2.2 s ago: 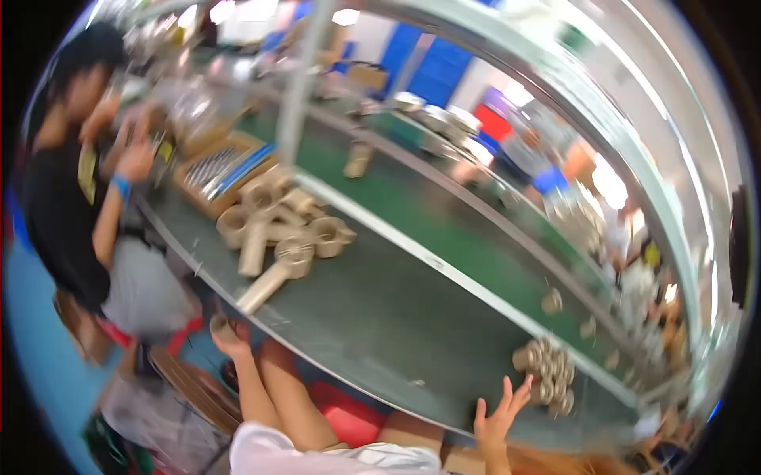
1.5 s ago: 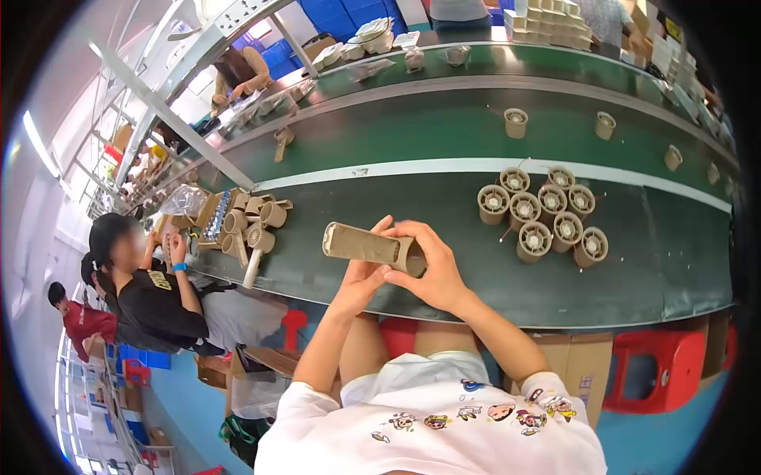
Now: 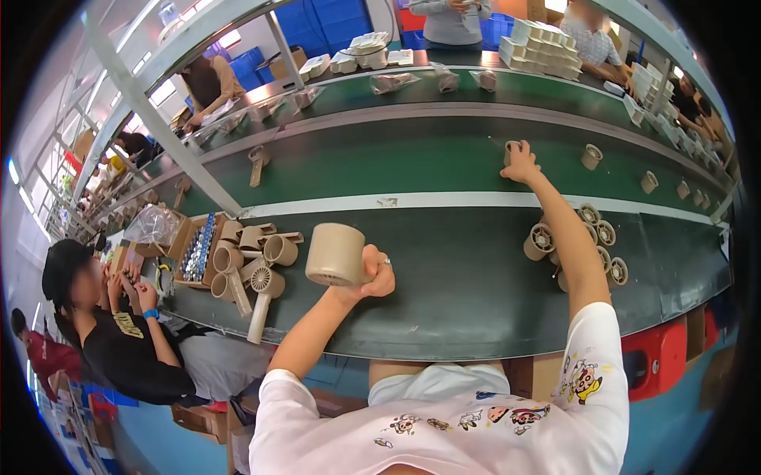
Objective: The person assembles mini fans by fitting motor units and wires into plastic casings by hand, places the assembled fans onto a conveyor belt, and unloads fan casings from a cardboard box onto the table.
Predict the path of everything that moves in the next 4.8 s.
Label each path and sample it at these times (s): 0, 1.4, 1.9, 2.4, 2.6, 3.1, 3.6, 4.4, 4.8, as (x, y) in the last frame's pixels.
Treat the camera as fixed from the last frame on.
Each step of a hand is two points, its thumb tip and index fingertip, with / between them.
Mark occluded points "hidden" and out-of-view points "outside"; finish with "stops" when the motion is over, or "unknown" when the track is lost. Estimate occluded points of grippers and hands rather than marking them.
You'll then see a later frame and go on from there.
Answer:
beige fan casing with handle: (338, 256) (424, 256) (424, 256) (424, 256) (424, 256) (430, 255) (421, 265) (431, 269) (432, 270)
round fan motor unit with wire: (512, 154) (467, 259) (463, 256) (467, 260) (463, 271) (459, 238) (435, 248) (452, 255) (450, 256)
left hand: (363, 258)/(367, 274) (436, 261)/(438, 268) (421, 254)/(426, 274) (426, 266)/(426, 287) (430, 277)/(425, 285) (419, 273)/(414, 252) (427, 272)/(425, 266) stops
right hand: (500, 173)/(512, 143) (454, 267)/(456, 231) (448, 271)/(449, 248) (452, 279)/(453, 256) (454, 279)/(452, 262) (464, 251)/(455, 237) (445, 266)/(434, 250) (456, 278)/(461, 264) (455, 279)/(456, 265)

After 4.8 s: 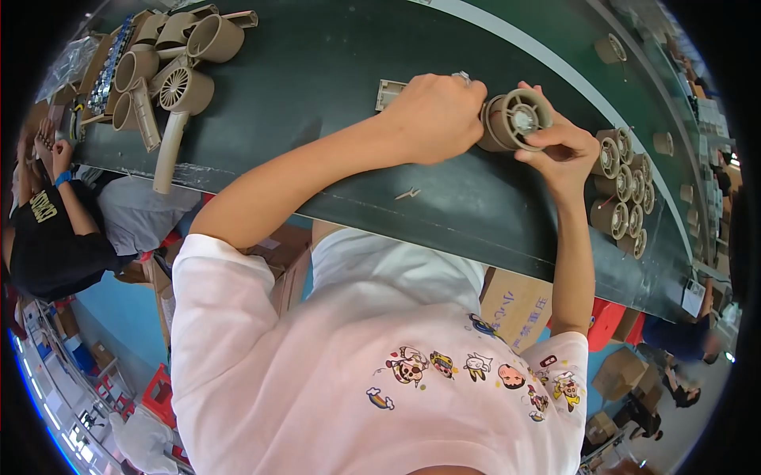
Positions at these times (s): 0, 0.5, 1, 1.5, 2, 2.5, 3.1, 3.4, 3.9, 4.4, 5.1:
beige fan casing with handle: (473, 121) (474, 124) (466, 122) (475, 117) (467, 24) outside outside stops
round fan motor unit with wire: (521, 119) (513, 122) (513, 122) (507, 122) (496, 20) outside outside outside outside outside hidden
beige fan casing with handle: (219, 36) (219, 36) (219, 36) (219, 36) (219, 36) (219, 36) (219, 36) (219, 36) (278, 20) (493, 154) (492, 154)
round fan motor unit with wire: (610, 47) (610, 47) (610, 47) (610, 47) (610, 47) (610, 47) (555, 7) (560, 95) (566, 171) (588, 198) (587, 232)
left hand: (469, 115)/(464, 105) (462, 117)/(449, 110) (462, 114)/(450, 110) (444, 108)/(431, 104) (422, 25)/(410, 30) outside (146, 77)/(171, 32) (181, 48)/(218, 2) outside (515, 134)/(531, 112) (493, 157)/(502, 139)
right hand: (509, 153)/(523, 136) (507, 153)/(517, 139) (509, 158)/(520, 140) (507, 152)/(513, 147) (524, 131)/(537, 104) (588, 74)/(595, 64) (551, 1)/(559, 1) (530, 93)/(566, 96) (544, 178)/(558, 126) (554, 207)/(595, 166) (549, 233)/(585, 210)

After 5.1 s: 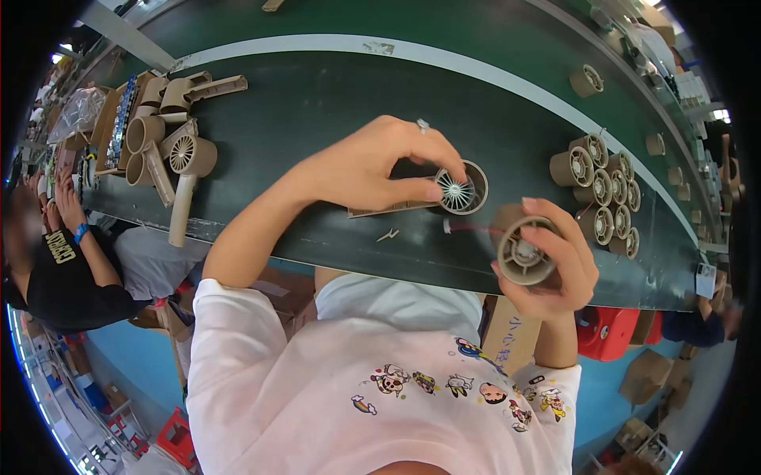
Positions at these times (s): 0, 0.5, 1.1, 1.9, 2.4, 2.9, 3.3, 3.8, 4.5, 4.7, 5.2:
beige fan casing with handle: (438, 194) (460, 208) (439, 176) (441, 159) (441, 159) (439, 167) (445, 169) (448, 171) (450, 172) (451, 170) (451, 188)
round fan motor unit with wire: (526, 247) (564, 278) (542, 232) (495, 213) (498, 201) (518, 182) (504, 168) (506, 173) (488, 190) (493, 187) (478, 159)
left hand: (438, 197)/(446, 178) (419, 211)/(423, 204) (425, 178)/(425, 164) (439, 193)/(447, 210) (439, 191)/(430, 219) (434, 184)/(419, 165) (423, 195)/(420, 173) (431, 191)/(431, 174) (442, 194)/(440, 185) (436, 181)/(431, 176) (444, 182)/(443, 176)
right hand: (503, 254)/(526, 227) (533, 282)/(568, 265) (514, 241)/(538, 215) (466, 229)/(494, 198) (477, 216)/(491, 179) (505, 202)/(505, 175) (494, 185)/(492, 161) (492, 162)/(498, 152) (472, 182)/(483, 172) (483, 189)/(487, 171) (476, 202)/(476, 168)

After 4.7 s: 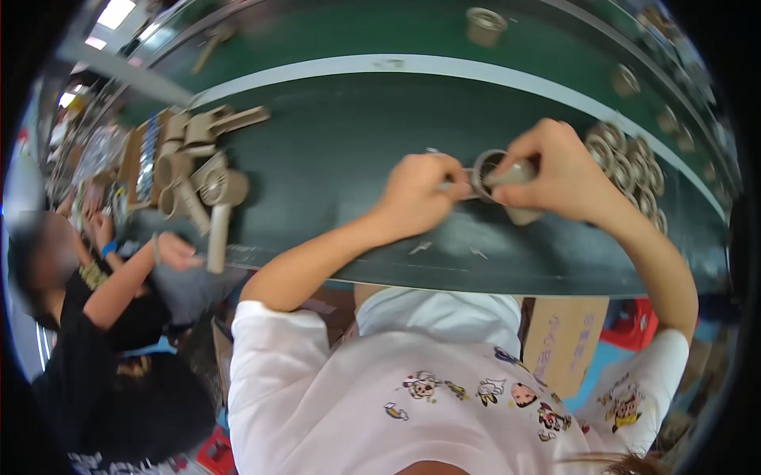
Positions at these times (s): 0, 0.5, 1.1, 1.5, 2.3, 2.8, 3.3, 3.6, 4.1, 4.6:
beige fan casing with handle: (476, 178) (478, 196) (464, 178) (462, 180) (464, 179) (464, 182) (461, 189) (464, 209) (461, 204) (459, 201)
round fan motor unit with wire: (517, 190) (497, 165) (496, 155) (504, 165) (496, 172) (496, 174) (491, 181) (500, 225) (497, 220) (493, 216)
left hand: (463, 190)/(458, 185) (471, 191)/(469, 185) (459, 173)/(461, 172) (461, 178)/(461, 174) (456, 179)/(447, 176) (447, 185)/(439, 182) (455, 190)/(445, 192) (451, 231)/(447, 223) (451, 224)/(438, 220) (447, 221)/(436, 218)
right hand: (507, 194)/(509, 175) (501, 208)/(497, 174) (494, 191)/(497, 162) (504, 200)/(507, 169) (500, 200)/(503, 180) (500, 200)/(499, 182) (486, 210)/(504, 192) (485, 246)/(507, 232) (483, 235)/(509, 188) (485, 234)/(499, 181)

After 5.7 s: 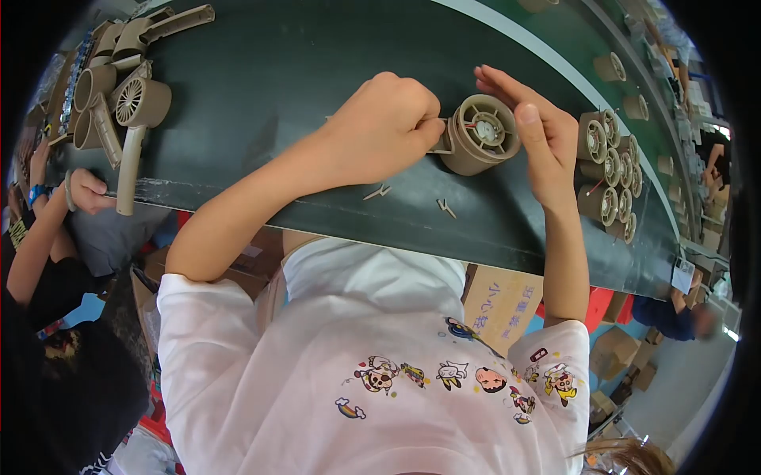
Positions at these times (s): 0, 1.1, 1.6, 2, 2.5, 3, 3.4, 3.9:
beige fan casing with handle: (446, 137) (418, 136) (420, 124) (420, 124) (429, 137) (441, 148) (439, 143) (365, 75)
round fan motor unit with wire: (486, 128) (439, 133) (439, 119) (437, 120) (459, 143) (476, 156) (476, 150) (411, 59)
left hand: (432, 123)/(409, 135) (390, 144)/(412, 144) (386, 140)/(403, 140) (383, 144)/(397, 142) (383, 139)/(396, 139) (381, 139)/(390, 133) (373, 142)/(387, 139) (333, 103)/(324, 100)
right hand: (505, 104)/(483, 72) (443, 109)/(423, 92) (439, 109)/(421, 87) (445, 107)/(424, 99) (455, 106)/(428, 109) (457, 102)/(431, 113) (458, 101)/(435, 116) (414, 29)/(404, 50)

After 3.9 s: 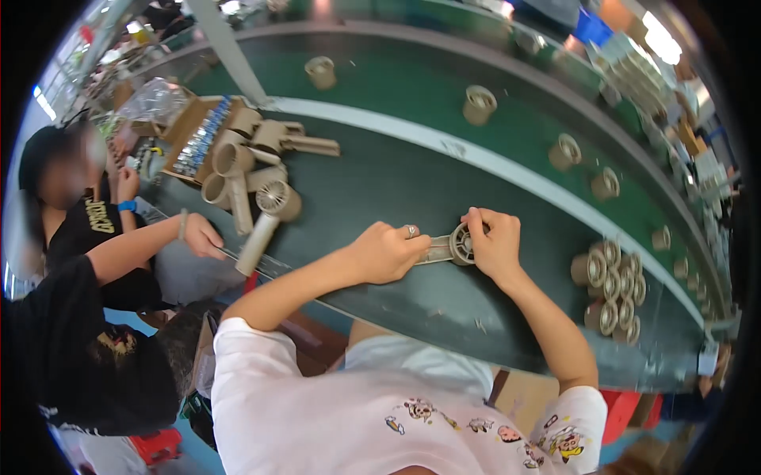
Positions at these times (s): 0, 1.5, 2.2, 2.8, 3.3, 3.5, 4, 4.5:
beige fan casing with handle: (445, 247) (359, 68) stops
round fan motor unit with wire: (467, 243) (371, 54) stops
beige fan casing with handle: (272, 215) (272, 215) (275, 208) (278, 202) (420, 253) (429, 259) (467, 273) (464, 270)
round fan motor unit with wire: (565, 151) (565, 151) (565, 151) (506, 120) (506, 273) (514, 275) (536, 285) (517, 310)
round fan motor unit with wire: (321, 72) (524, 221) hidden hidden hidden hidden hidden hidden
round fan motor unit with wire: (479, 104) (574, 252) (570, 254) hidden hidden hidden hidden hidden
left hand: (419, 250)/(415, 247) (525, 247)/(535, 205) (320, 184)/(317, 155) (275, 238)/(267, 215) (409, 251)/(406, 263) (423, 258)/(421, 256) (459, 267)/(470, 252) (481, 302)/(484, 302)
right hand: (471, 206)/(465, 217) (570, 267)/(572, 230) (561, 270)/(574, 240) (497, 128)/(511, 110) (527, 291)/(489, 260) (503, 293)/(533, 246) (524, 298)/(536, 264) (500, 323)/(524, 291)

